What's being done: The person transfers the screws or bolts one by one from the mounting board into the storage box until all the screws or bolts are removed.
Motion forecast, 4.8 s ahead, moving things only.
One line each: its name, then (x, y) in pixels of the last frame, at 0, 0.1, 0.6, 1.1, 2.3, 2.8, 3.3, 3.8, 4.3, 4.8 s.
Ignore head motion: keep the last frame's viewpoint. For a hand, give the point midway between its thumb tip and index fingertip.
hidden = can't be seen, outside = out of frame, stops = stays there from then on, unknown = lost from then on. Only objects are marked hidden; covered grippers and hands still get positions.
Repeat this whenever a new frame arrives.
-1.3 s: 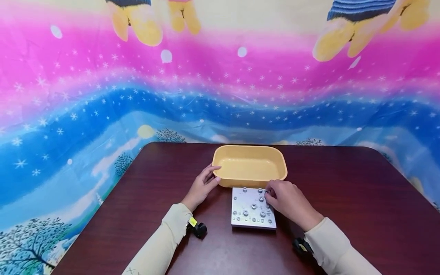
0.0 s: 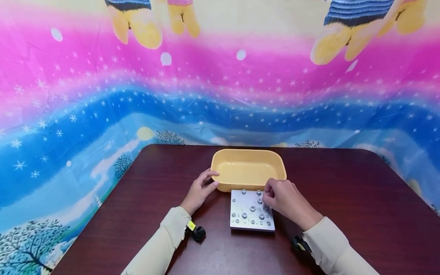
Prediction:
small silver screw: (265, 196) (265, 196) (263, 177) (257, 173) (260, 183) stops
right hand: (268, 195) (268, 195) (268, 178) (260, 173) (258, 171) (260, 173) (269, 203) (271, 210) stops

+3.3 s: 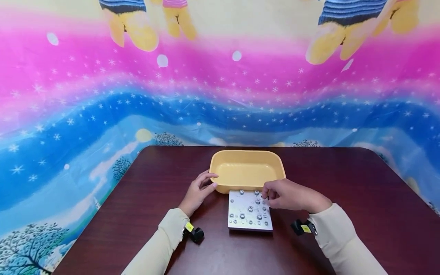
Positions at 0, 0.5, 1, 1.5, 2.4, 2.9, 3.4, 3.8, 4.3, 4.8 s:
slim silver screw: (264, 209) (264, 208) (265, 208) hidden hidden (261, 206) (256, 204) (255, 190) (256, 176) (254, 181)
right hand: (267, 203) (268, 210) (267, 211) (268, 211) (266, 210) (264, 207) (260, 203) (261, 187) (261, 176) (257, 179)

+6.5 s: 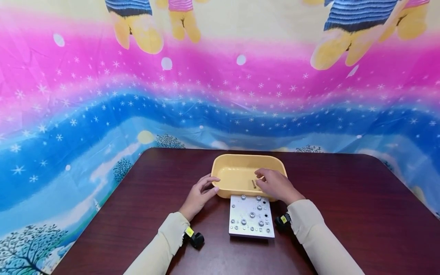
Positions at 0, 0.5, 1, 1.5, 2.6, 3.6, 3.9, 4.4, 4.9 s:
right hand: (257, 178) (259, 176) (261, 201) (268, 225) (273, 234) (272, 232) (270, 232) (268, 229) (269, 226)

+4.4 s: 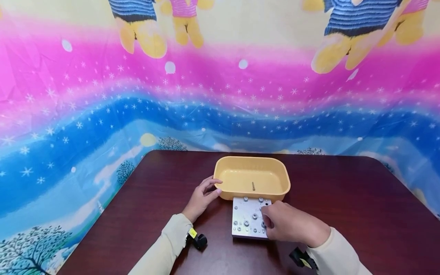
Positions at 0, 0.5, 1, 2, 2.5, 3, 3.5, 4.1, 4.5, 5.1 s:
short silver screw: hidden hidden (268, 223) (264, 182) (256, 180) (254, 184) stops
right hand: (271, 230) (272, 226) (272, 224) (269, 183) (262, 182) (258, 186) (258, 185) (260, 179) (262, 193) (257, 215)

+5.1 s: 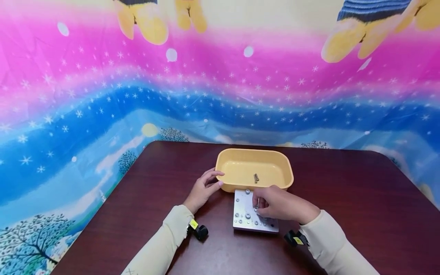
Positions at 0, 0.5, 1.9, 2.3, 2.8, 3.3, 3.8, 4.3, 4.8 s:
thick silver bolt: (256, 208) (256, 208) (256, 206) (256, 205) (260, 197) (265, 180) (265, 172) (264, 176) (263, 177)
right hand: (259, 209) (259, 210) (259, 209) (260, 206) (262, 199) (271, 181) (268, 172) (268, 174) (263, 174)

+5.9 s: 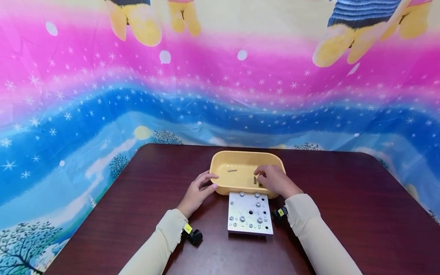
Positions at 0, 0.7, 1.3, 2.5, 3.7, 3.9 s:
right hand: (258, 177) (258, 174) (256, 196) (256, 227) stops

